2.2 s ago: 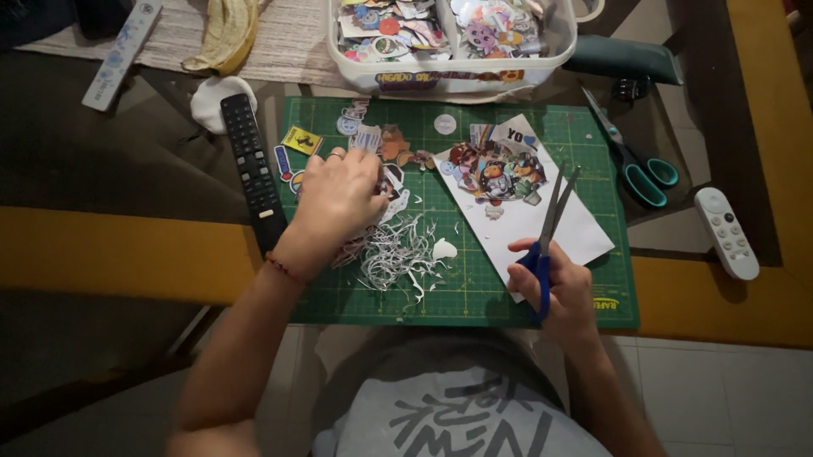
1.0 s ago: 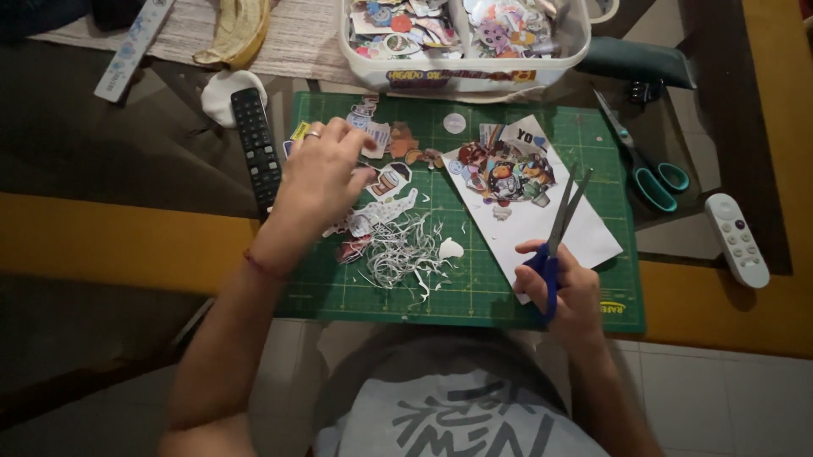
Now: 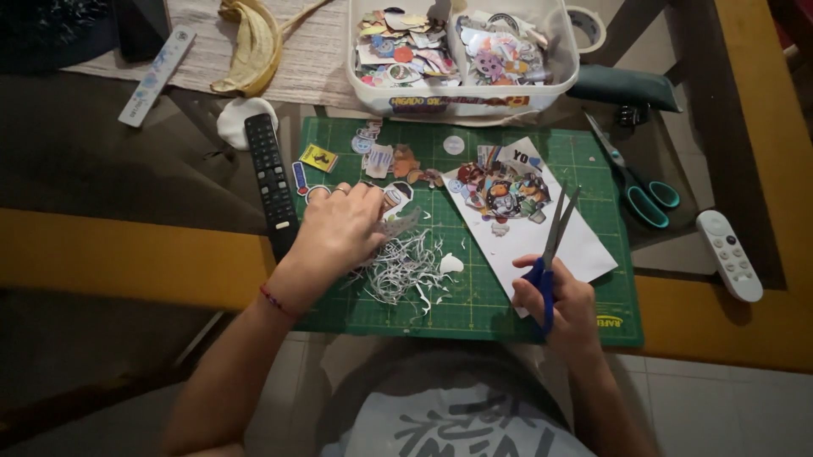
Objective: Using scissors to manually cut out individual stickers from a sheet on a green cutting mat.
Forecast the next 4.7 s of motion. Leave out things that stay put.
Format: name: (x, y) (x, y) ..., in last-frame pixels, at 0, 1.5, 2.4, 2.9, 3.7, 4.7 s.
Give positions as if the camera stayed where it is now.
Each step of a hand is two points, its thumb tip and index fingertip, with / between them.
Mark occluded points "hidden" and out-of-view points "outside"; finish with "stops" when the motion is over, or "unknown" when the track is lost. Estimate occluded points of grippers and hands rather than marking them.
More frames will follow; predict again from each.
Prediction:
blue-handled scissors: (547, 264) (524, 251) (537, 253) (573, 246) (583, 259) (579, 257)
long white patterned sticker: (398, 223) (461, 275) (479, 272) (524, 245) stops
left hand: (381, 240)/(373, 214) (459, 284)/(463, 259) (458, 298)/(452, 304) (418, 284)/(418, 283) (480, 279)/(475, 235) (479, 294)/(474, 238)
right hand: (514, 283)/(513, 268) (469, 277)/(484, 253) (482, 269)/(501, 250) (547, 237)/(569, 219) (537, 271)/(551, 251) (534, 271)/(548, 249)

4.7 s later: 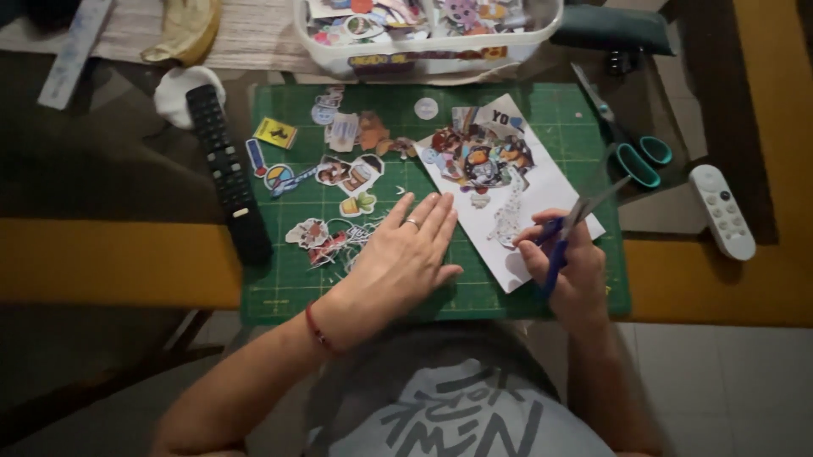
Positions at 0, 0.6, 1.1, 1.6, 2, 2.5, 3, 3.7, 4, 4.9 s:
blue-handled scissors: (568, 227) (570, 226) (573, 223) (573, 224) (568, 248) (447, 274) (437, 271) (435, 274) (434, 271) (443, 272)
brown cartoon character sticker: (333, 171) (333, 171) (333, 171) (334, 171) (372, 209) (387, 232) (385, 237) (383, 241) (384, 239) (392, 244)
left hand: (463, 271)/(455, 212) (351, 185)/(356, 172) (341, 188)/(334, 156) (340, 190)/(328, 164) (389, 221)/(392, 195) (405, 234)/(402, 211) (404, 235)/(405, 214) (402, 238)/(405, 214) (406, 241)/(411, 213) (408, 245)/(411, 218)
right hand: (520, 245)/(534, 220) (523, 244)/(536, 222) (523, 244)/(536, 222) (524, 245)/(536, 222) (514, 266)/(524, 243) (434, 321)/(431, 293) (430, 321)/(424, 296) (428, 321)/(415, 295) (432, 316)/(416, 293) (468, 301)/(423, 303)

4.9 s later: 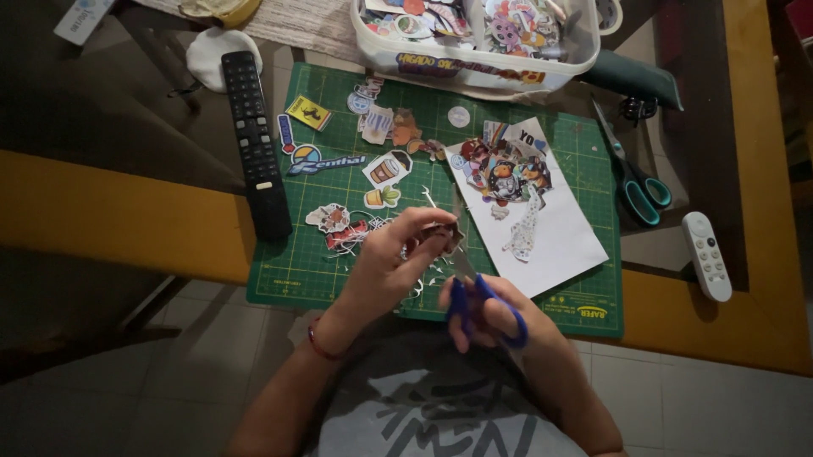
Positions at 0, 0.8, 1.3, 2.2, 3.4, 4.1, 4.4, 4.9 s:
blue-handled scissors: (469, 274) (531, 220) (529, 218) (526, 216) (517, 219) stops
left hand: (444, 242)/(454, 215) (456, 251)/(467, 226) stops
right hand: (495, 304)/(441, 303) (473, 243)/(492, 216) (471, 247)/(487, 215) (474, 248)/(485, 215) (460, 255)/(474, 220) stops

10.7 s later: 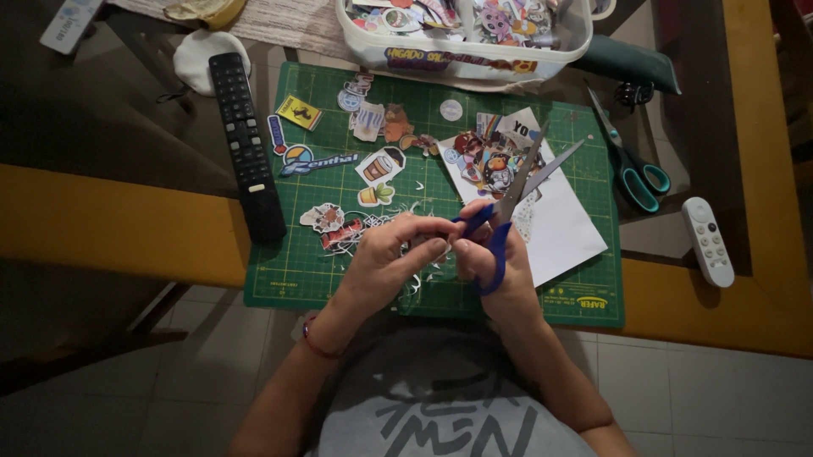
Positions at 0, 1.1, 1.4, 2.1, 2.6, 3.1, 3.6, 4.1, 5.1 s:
blue-handled scissors: (504, 209) (502, 213) (502, 213) (507, 220) (528, 225) (600, 225) (552, 263) stops
brown cartoon character sticker: (440, 241) (442, 244) (441, 247) (442, 242) (452, 247) (536, 197) stops
coffee cup sticker: (379, 166) (379, 166) (379, 166) (379, 166) (379, 166) (379, 166) (379, 166) (387, 165) (453, 143)
left hand: (447, 248)/(456, 226) (445, 247)/(458, 230) (440, 245)/(458, 229) (448, 245)/(459, 224) (433, 234)/(441, 215) (371, 212)/(384, 196) (381, 175)/(373, 156) (385, 181)/(370, 161) (461, 156)/(465, 130)
right hand: (455, 245)/(464, 213) (451, 249)/(461, 218) (452, 248)/(462, 219) (448, 247)/(466, 215) (474, 248)/(489, 222) (552, 234)/(576, 215) (509, 269)/(526, 250) (510, 273)/(530, 253) (509, 275)/(529, 254)

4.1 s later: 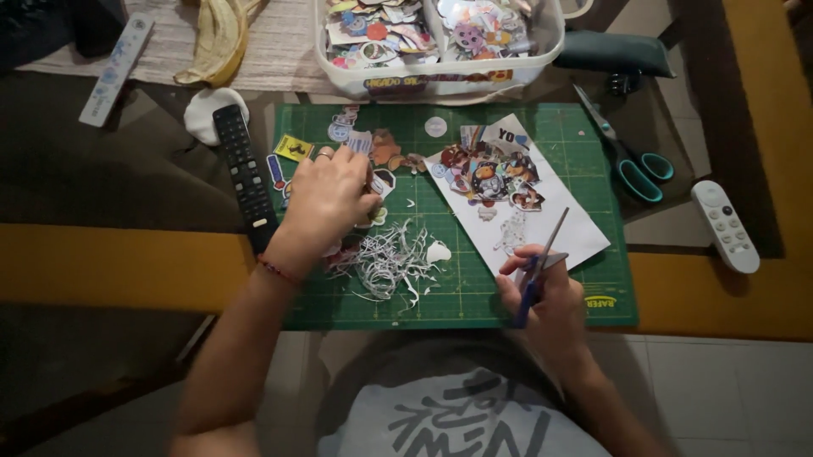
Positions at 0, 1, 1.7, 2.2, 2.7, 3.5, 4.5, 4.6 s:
coffee cup sticker: (377, 185) (433, 158) (469, 184) stops
white and orange animal sticker: (312, 244) (312, 244) (312, 244) (312, 244) (312, 244) (323, 230) stops
left hand: (377, 201)/(360, 184) (440, 170)/(442, 144) (428, 250)/(432, 233) (377, 251)/(372, 192) (307, 244)/(313, 212) (321, 242)/(327, 220) (342, 259)/(328, 249) (336, 245)/(327, 238)

